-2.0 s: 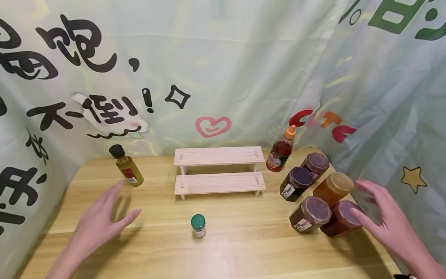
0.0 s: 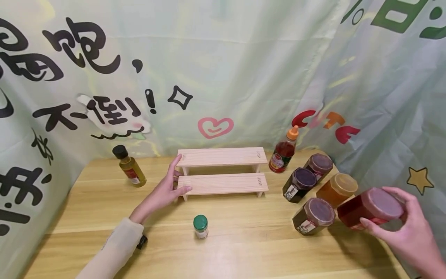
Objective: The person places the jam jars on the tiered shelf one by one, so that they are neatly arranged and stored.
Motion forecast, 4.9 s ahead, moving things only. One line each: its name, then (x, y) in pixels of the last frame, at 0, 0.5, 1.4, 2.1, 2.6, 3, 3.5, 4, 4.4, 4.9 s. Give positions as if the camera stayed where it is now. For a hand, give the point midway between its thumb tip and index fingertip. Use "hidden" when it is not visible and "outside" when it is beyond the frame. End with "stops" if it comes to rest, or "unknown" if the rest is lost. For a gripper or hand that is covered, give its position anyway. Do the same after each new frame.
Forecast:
red jam jar with red label: (369, 208) (375, 185) (309, 147) (243, 141) (219, 143) (210, 144) (206, 144) stops
right hand: (379, 205) (388, 179) (316, 139) (247, 133) (221, 135) (210, 138) (206, 138) (212, 137) (231, 139) (269, 143)

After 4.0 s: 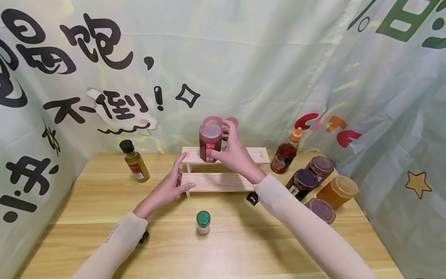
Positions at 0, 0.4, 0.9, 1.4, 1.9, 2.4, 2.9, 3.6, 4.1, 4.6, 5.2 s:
dark brown jam jar with pink and white label: (318, 214) (318, 214) (318, 214) (318, 214) (318, 214) (318, 217) (317, 217) (308, 216) (295, 203) (277, 177) (262, 153)
right hand: (217, 136) (237, 137) (274, 142) (303, 166) (323, 191) (324, 209) (320, 212) (314, 211) (302, 199) (284, 173) (268, 148)

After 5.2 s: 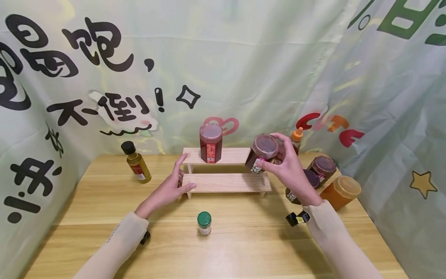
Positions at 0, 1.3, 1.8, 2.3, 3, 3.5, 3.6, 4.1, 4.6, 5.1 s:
dark brown jam jar with pink and white label: (262, 153) (249, 143) stops
dark purple jam jar with white label: (302, 185) (302, 185) (302, 185) (302, 185) (304, 187) (305, 187) (305, 187) (304, 189) (298, 194) (287, 190)
right hand: (268, 148) (256, 137) (273, 142) (302, 153) (309, 175) (310, 180) (311, 180) (311, 183) (304, 186) (292, 183)

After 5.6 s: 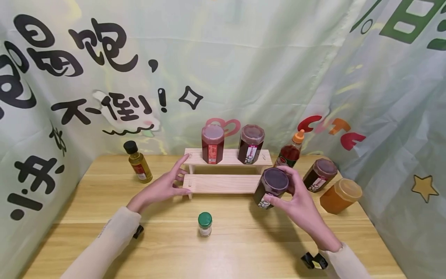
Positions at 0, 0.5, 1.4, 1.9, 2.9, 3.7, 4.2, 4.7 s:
dark purple jam jar with white label: (270, 188) (249, 182) (216, 176) (206, 174) (200, 172) stops
right hand: (275, 182) (253, 177) (217, 171) (207, 170) (206, 171) (206, 171) (215, 172) (242, 172)

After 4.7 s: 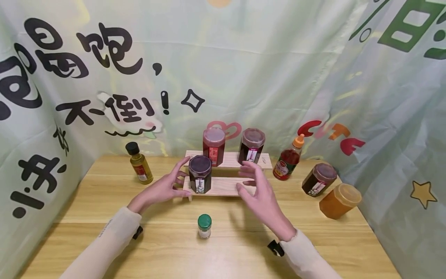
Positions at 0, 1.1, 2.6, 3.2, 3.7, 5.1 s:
orange jam jar: (340, 201) (340, 201) (342, 202) (340, 203) (334, 203) (286, 192)
right hand: (243, 174) (325, 181) (354, 196) (354, 196) (346, 198) (292, 188)

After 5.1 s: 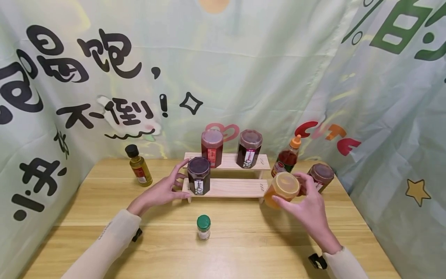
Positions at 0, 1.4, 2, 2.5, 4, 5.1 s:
orange jam jar: (282, 191) (236, 179) (232, 178) stops
right hand: (289, 188) (240, 174) (235, 173) (236, 173) (240, 172) (279, 177)

